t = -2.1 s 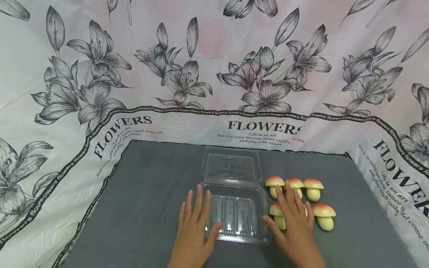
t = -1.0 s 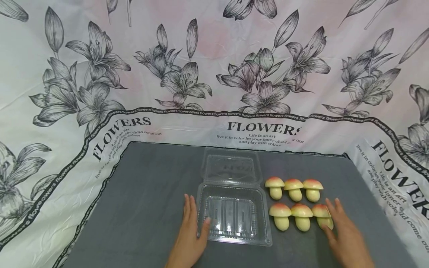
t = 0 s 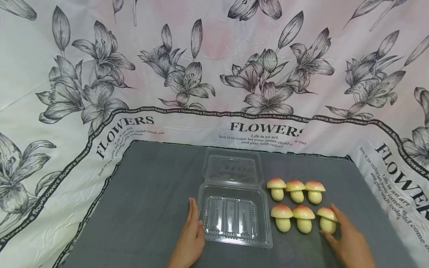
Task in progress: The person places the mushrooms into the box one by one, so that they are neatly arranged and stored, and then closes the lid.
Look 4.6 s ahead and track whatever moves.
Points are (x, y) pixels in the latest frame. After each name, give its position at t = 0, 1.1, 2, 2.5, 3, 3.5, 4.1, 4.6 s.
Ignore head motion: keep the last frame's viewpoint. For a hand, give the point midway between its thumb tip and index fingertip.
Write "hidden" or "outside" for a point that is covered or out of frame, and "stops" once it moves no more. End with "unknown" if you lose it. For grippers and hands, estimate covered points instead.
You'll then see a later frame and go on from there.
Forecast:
red-capped yellow mushroom: (327, 220) (310, 203) (275, 197) (254, 199) (240, 203) (229, 202) (219, 201) (215, 200)
right hand: (329, 214) (314, 203) (279, 199) (259, 200) (246, 204) (235, 203) (224, 202) (220, 201)

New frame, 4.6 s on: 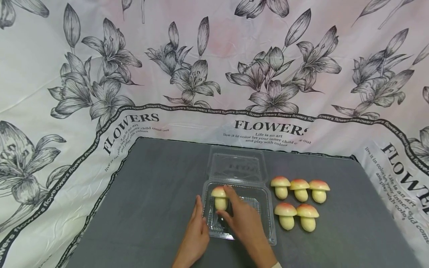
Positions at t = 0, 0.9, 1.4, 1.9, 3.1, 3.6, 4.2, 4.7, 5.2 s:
right hand: (225, 198) (221, 198) (220, 198) (221, 198) (222, 199) (231, 193) (260, 184) (292, 187) (312, 197)

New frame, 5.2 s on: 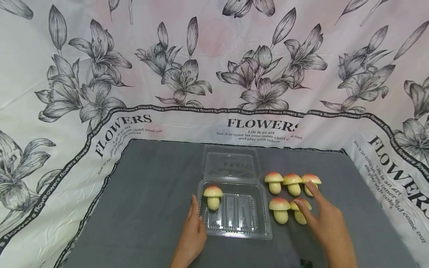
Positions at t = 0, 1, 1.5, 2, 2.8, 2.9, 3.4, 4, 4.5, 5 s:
red-capped yellow mushroom: (300, 211) (300, 211) (300, 211) (300, 209) (301, 206) (301, 205) (299, 199) (282, 188) (261, 185) (247, 187)
right hand: (303, 191) (303, 205) (302, 207) (303, 207) (307, 204) (307, 204) (304, 197) (287, 188) (267, 186) (253, 188)

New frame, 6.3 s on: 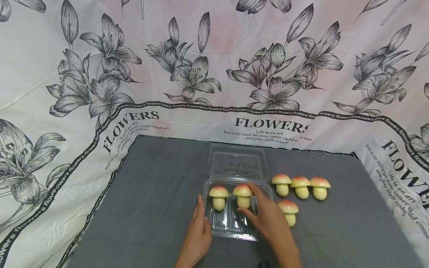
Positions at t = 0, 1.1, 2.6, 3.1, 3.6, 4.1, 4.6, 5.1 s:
right hand: (246, 195) (242, 198) (242, 200) (243, 199) (245, 199) (253, 194) (264, 191) (277, 192)

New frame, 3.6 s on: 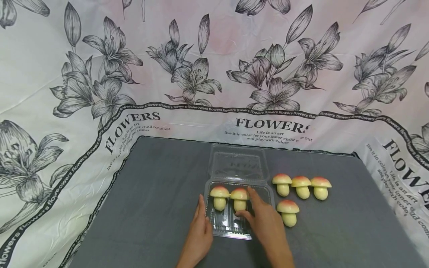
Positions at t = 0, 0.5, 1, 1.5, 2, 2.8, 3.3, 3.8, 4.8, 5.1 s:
right hand: (246, 199) (253, 194) (264, 191) (278, 192) (293, 202) (291, 210) (292, 211) (293, 211) (293, 209) (293, 207)

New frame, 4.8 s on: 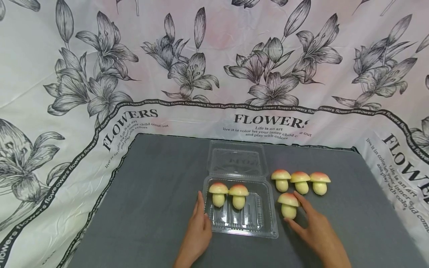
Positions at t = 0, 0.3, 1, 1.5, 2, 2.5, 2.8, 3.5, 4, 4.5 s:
red-capped yellow mushroom: (289, 205) (288, 203) (285, 201) (281, 198) (276, 197) (266, 197) (263, 197) (257, 195) stops
right hand: (291, 205) (292, 203) (289, 202) (285, 198) (281, 198) (271, 196) (268, 197) (262, 195) (261, 196) (258, 195)

